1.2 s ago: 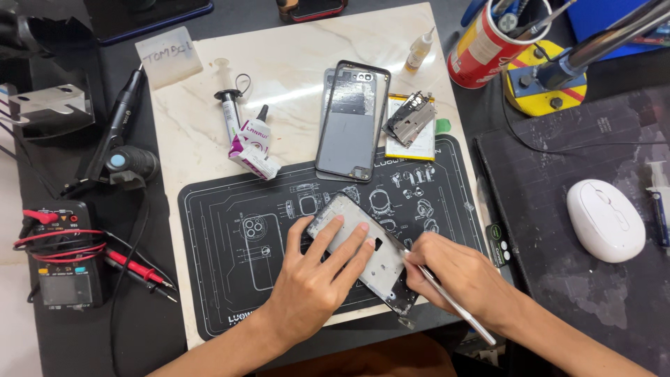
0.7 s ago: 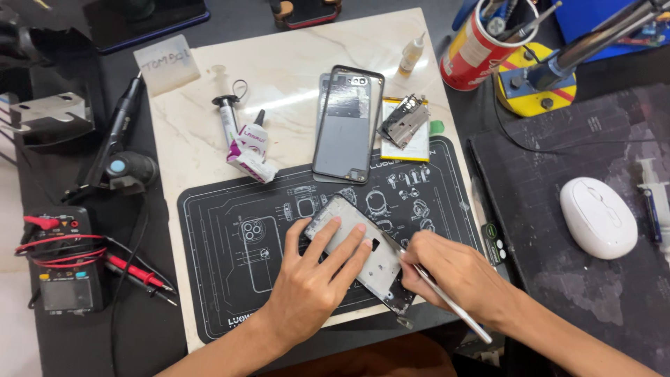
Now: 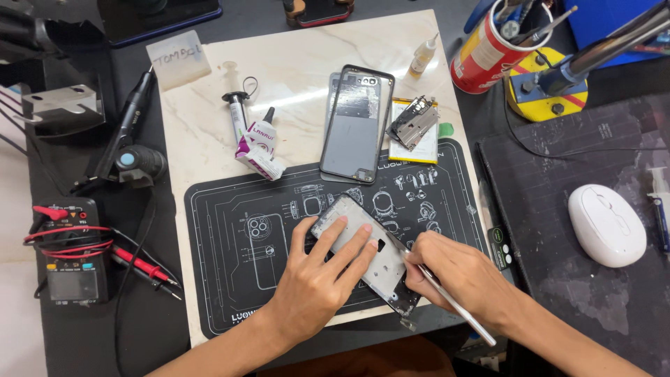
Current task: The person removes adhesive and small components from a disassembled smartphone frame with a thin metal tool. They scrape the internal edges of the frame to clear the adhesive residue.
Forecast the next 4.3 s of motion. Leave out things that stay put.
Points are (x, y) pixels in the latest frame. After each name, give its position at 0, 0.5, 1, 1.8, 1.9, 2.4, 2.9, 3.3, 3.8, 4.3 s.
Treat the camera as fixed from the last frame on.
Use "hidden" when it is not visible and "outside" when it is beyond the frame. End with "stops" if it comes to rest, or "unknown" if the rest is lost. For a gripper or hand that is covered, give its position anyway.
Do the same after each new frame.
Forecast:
thin metal scraping tool: (443, 292) (437, 287) (437, 284) (437, 285) (439, 287) (436, 282) (433, 280) (460, 286) stops

